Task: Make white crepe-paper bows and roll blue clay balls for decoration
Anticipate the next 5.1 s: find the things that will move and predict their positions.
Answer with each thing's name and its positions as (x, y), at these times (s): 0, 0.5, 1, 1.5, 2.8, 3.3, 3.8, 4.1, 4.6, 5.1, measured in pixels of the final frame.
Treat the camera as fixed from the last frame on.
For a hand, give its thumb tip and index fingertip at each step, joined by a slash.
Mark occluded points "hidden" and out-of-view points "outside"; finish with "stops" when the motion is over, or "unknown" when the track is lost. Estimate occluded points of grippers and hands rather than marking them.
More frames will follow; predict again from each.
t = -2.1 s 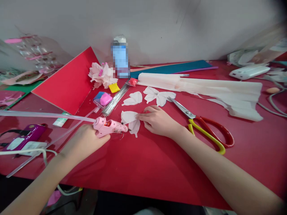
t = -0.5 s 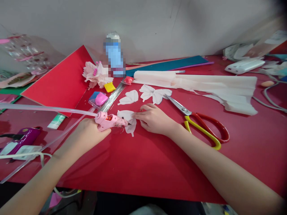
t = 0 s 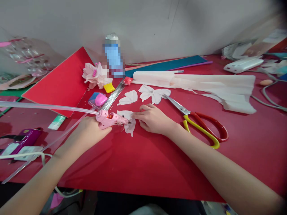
pink hot glue gun: (109, 119) (110, 117) (112, 116) (112, 115) (116, 114) (117, 114) (117, 114) (115, 116) stops
left hand: (105, 126)/(104, 126) (107, 125)/(103, 127) (107, 124)/(105, 126) (108, 123)/(104, 124) (109, 120)/(108, 124) (109, 120)/(107, 125) (109, 121)/(108, 124) stops

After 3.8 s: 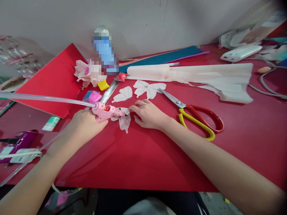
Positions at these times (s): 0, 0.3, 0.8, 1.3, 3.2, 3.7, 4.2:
pink hot glue gun: (106, 111) (104, 113) (104, 113) (105, 113) hidden (63, 99) (62, 101)
right hand: (136, 116)/(130, 111) (136, 116)/(130, 111) (136, 116)/(130, 111) (136, 116)/(130, 112) (137, 113)/(130, 107) (137, 113)/(129, 108) (137, 120)/(123, 115)

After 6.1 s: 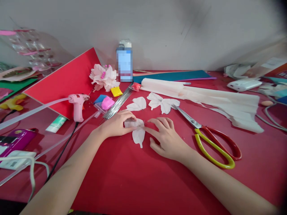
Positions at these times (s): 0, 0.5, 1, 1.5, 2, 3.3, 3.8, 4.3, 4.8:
right hand: (151, 137)/(143, 128) (150, 140)/(141, 130) (149, 145)/(139, 138) (145, 153)/(134, 134) (147, 156)/(134, 138) (146, 150)/(136, 130) (140, 164)/(130, 138) (139, 167)/(130, 137) (137, 165)/(128, 137)

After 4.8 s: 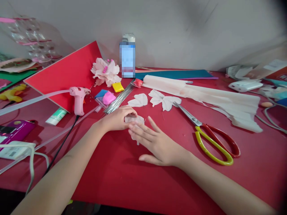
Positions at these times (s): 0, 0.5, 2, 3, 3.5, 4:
white crepe-paper bow wing: (139, 100) (139, 100) (139, 100) (141, 102) (139, 102) (145, 106)
left hand: (135, 122)/(137, 118) (127, 104)/(132, 103) (126, 106)/(126, 103) (137, 109)/(133, 110) (134, 103)/(130, 98) (136, 101)/(133, 99)
right hand: (138, 159)/(130, 131) (139, 149)/(133, 124) (153, 108)/(148, 103) (158, 107)/(153, 103) (154, 109)/(151, 103) (156, 108)/(152, 107)

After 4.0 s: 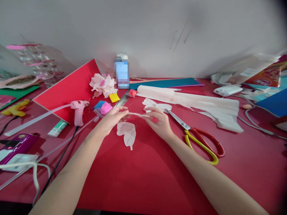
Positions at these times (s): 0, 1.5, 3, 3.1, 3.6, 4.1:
white crepe-paper bow wing: (137, 115) (145, 133) (142, 136) stops
left hand: (129, 111)/(127, 109) (133, 136)/(135, 128) (135, 129)/(134, 128) stops
right hand: (146, 116)/(143, 116) (144, 122)/(142, 122) (145, 125)/(141, 126) (145, 125)/(140, 126) (146, 127)/(141, 125) (153, 139)/(142, 133)

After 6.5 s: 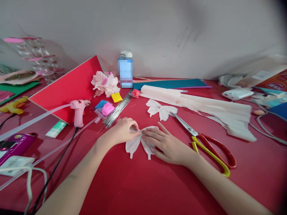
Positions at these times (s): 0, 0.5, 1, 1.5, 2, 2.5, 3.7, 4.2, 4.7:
pink hot glue gun: (79, 108) (79, 108) (79, 108) (79, 108) (79, 108) (79, 108) (80, 105) (99, 119) (119, 134)
left hand: (140, 132)/(137, 131) (140, 133)/(137, 131) (140, 133)/(138, 131) (140, 133)/(138, 132) (140, 133)/(138, 131) (97, 121)/(92, 129) (88, 112)/(82, 117) unknown

